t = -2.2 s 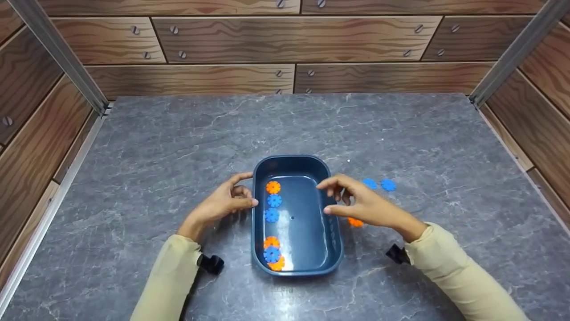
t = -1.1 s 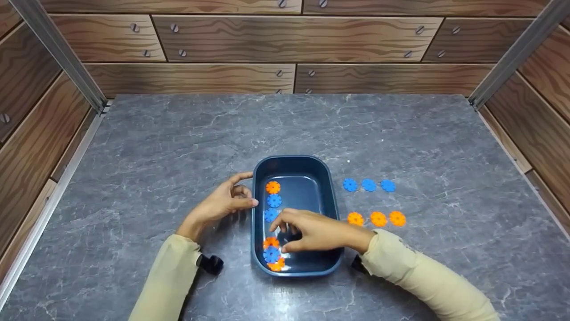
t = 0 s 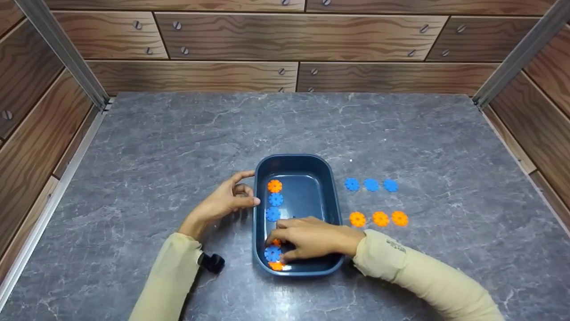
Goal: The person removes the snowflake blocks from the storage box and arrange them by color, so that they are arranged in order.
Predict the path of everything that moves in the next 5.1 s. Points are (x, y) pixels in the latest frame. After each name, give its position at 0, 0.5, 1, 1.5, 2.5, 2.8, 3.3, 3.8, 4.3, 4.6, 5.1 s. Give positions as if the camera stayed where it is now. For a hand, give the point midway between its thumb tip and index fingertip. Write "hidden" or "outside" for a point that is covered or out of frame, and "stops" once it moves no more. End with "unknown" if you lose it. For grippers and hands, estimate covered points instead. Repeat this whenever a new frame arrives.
blue snowflake block: (273, 254) (274, 255) (277, 250) (291, 226) (357, 185) (375, 183) (401, 180) (408, 183) stops
right hand: (281, 255) (282, 255) (286, 250) (299, 228) (365, 191) (381, 187) (403, 184) (412, 188) stops

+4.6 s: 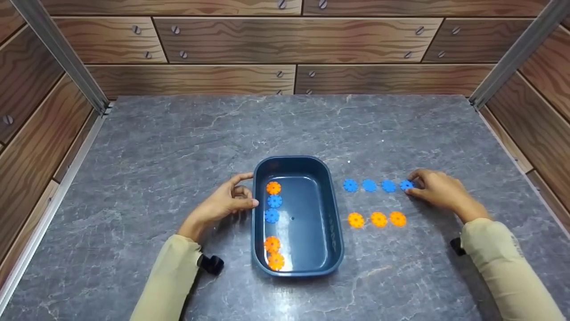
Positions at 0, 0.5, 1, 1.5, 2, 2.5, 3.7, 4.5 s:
right hand: (411, 189) (411, 186) (403, 186) (380, 187) (345, 202) (306, 222) (284, 259) (286, 261)

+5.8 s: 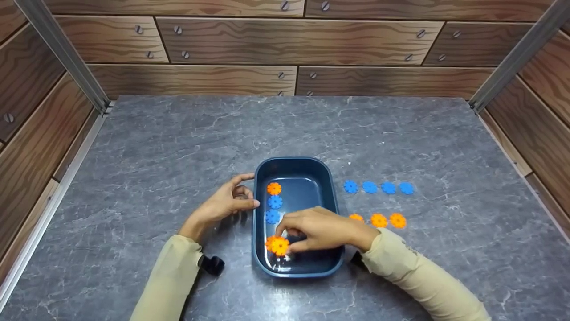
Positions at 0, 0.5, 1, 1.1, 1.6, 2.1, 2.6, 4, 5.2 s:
orange snowflake block: (281, 246) (305, 228) (349, 213) (356, 213) (397, 208) (414, 212) (422, 217) (418, 221) (419, 221)
right hand: (289, 247) (313, 231) (357, 218) (365, 217) (403, 213) (419, 217) (426, 221) (422, 223) (410, 213)

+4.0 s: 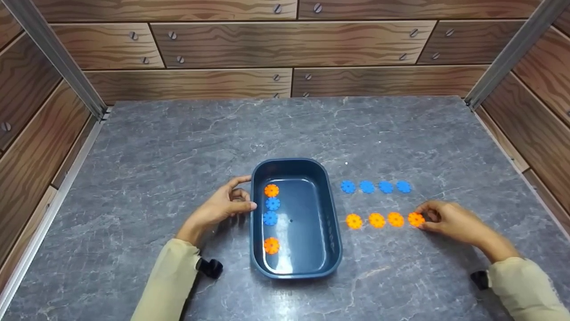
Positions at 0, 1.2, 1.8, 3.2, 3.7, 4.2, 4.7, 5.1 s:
right hand: (420, 222) (408, 211) (375, 211) (302, 227) (288, 234) (280, 244) stops

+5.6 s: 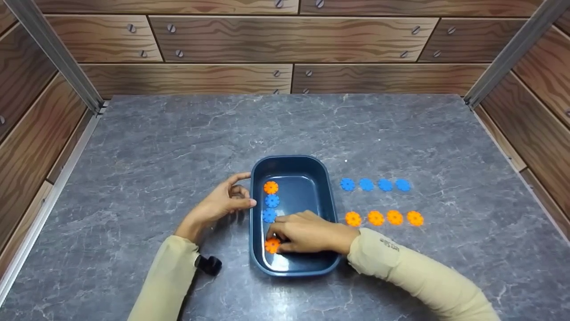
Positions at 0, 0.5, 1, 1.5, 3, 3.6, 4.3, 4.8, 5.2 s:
orange snowflake block: (273, 245) (272, 243) (281, 231) (311, 213) (408, 200) (430, 210) (435, 218) stops
right hand: (281, 247) (279, 244) (289, 233) (317, 217) (412, 204) (433, 214) (438, 220) (438, 221) (438, 212)

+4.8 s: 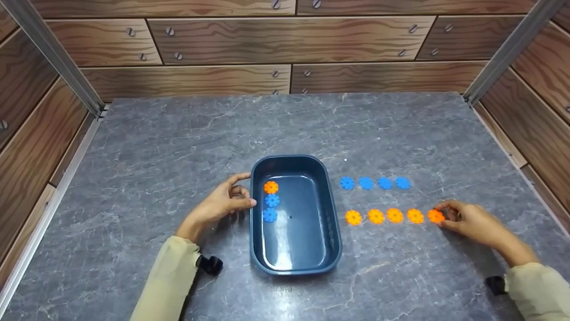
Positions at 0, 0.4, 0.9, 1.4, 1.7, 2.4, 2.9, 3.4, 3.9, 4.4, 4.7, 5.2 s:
right hand: (439, 218) (438, 209) (410, 190) (360, 188) (338, 188) (291, 197) (279, 203) (276, 214) (277, 217) (278, 219) stops

